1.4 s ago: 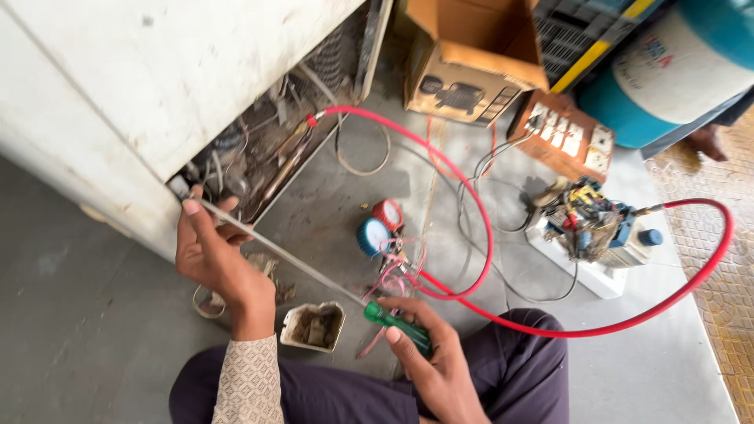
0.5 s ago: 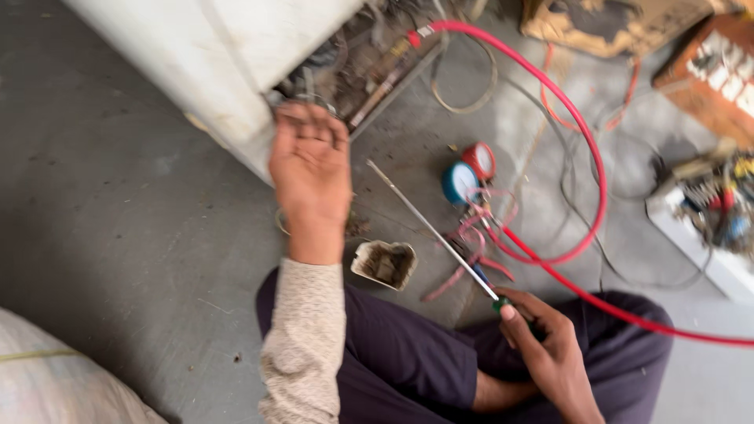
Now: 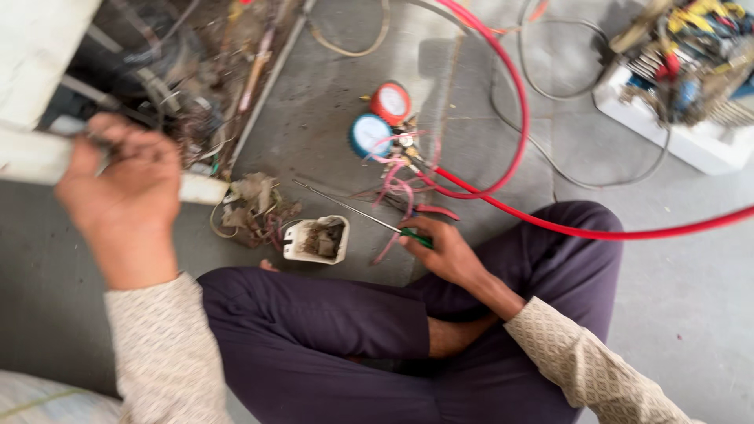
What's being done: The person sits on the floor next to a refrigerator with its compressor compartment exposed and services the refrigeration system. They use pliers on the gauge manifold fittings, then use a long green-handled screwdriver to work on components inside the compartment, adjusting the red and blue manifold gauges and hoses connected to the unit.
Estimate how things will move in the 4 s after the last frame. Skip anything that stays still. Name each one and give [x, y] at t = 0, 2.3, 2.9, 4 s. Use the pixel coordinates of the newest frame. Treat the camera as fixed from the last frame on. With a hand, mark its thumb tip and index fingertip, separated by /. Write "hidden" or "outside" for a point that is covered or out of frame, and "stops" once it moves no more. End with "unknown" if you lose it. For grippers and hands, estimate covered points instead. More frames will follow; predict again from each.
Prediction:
long green-handled screwdriver: [377, 221] [404, 229] [348, 222] [352, 214]
right hand: [399, 241]/[400, 225] [401, 246]/[403, 234] [390, 245]/[386, 237] [391, 236]/[388, 229]

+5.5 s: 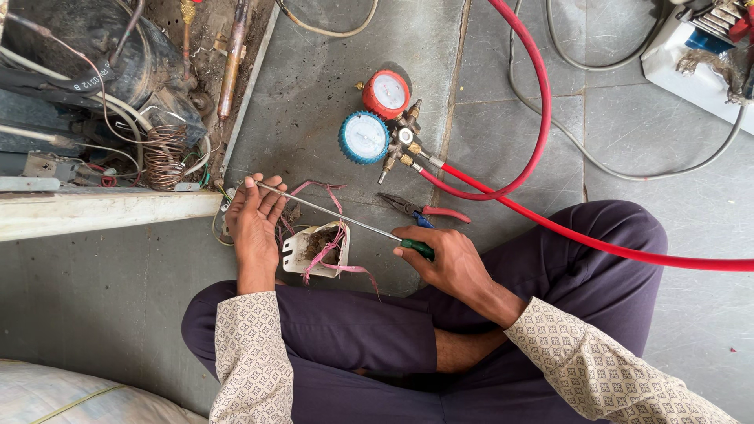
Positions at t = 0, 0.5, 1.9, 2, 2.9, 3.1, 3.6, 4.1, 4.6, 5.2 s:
long green-handled screwdriver: [351, 220] [352, 221] [213, 275] [198, 274] [185, 280] [190, 277] [183, 282] [178, 284] [181, 282] [184, 288]
left hand: [249, 181]/[260, 178] [250, 180]/[262, 178] [55, 210]/[69, 175] [39, 216]/[54, 176] [40, 212]/[50, 179] [39, 215]/[47, 183] [43, 213]/[50, 181] [38, 218]/[39, 175] [31, 222]/[40, 207] [30, 224]/[38, 194]
right hand: [396, 254]/[396, 235] [396, 254]/[397, 236] [307, 340]/[303, 306] [299, 341]/[296, 306] [277, 350]/[273, 308] [291, 345]/[288, 303] [271, 354]/[270, 313] [278, 341]/[263, 334] [288, 352]/[297, 311] [297, 342]/[291, 345]

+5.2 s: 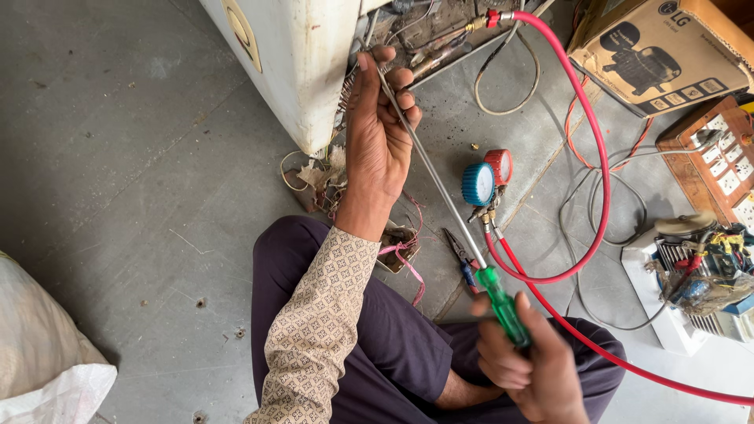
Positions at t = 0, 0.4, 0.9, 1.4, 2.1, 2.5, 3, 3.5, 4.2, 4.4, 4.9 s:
long green-handled screwdriver: [454, 210] [445, 209] [449, 201] [452, 196] [449, 195] [448, 194] [452, 202] [468, 203] [473, 198] [470, 206] [469, 208]
left hand: [357, 68]/[384, 54] [355, 68]/[385, 44] [358, 70]/[385, 39] [361, 72]/[382, 36] [362, 72]/[377, 38] [363, 71]/[378, 37] [366, 72]/[384, 41] [379, 79]/[401, 69] [388, 92]/[409, 85] [387, 89]/[406, 85] [384, 87]/[402, 84]
right hand: [515, 303]/[477, 305] [503, 308]/[474, 306] [505, 299]/[490, 285] [506, 293]/[498, 285] [518, 279]/[481, 295] [513, 284]/[485, 291] [501, 296]/[488, 292] [518, 304]/[504, 295] [564, 296]/[522, 329] [542, 318]/[526, 317] [536, 323]/[533, 296]

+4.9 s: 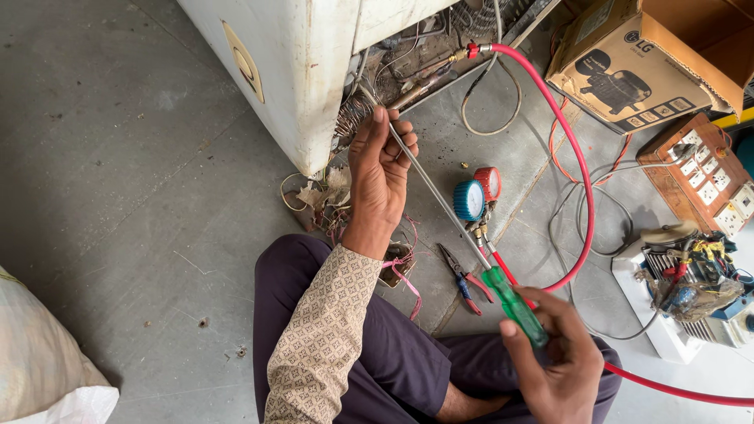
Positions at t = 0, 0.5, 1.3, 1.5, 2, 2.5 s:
left hand: [376, 114]/[392, 111] [378, 114]/[395, 113] [376, 126]/[395, 119] [378, 117]/[396, 116] [376, 122]/[402, 125] [374, 126]/[398, 127]
right hand: [522, 324]/[520, 301] [514, 315]/[516, 292] [529, 308]/[506, 285] [506, 317]/[499, 294] [504, 308]/[491, 286] [506, 310]/[484, 297]

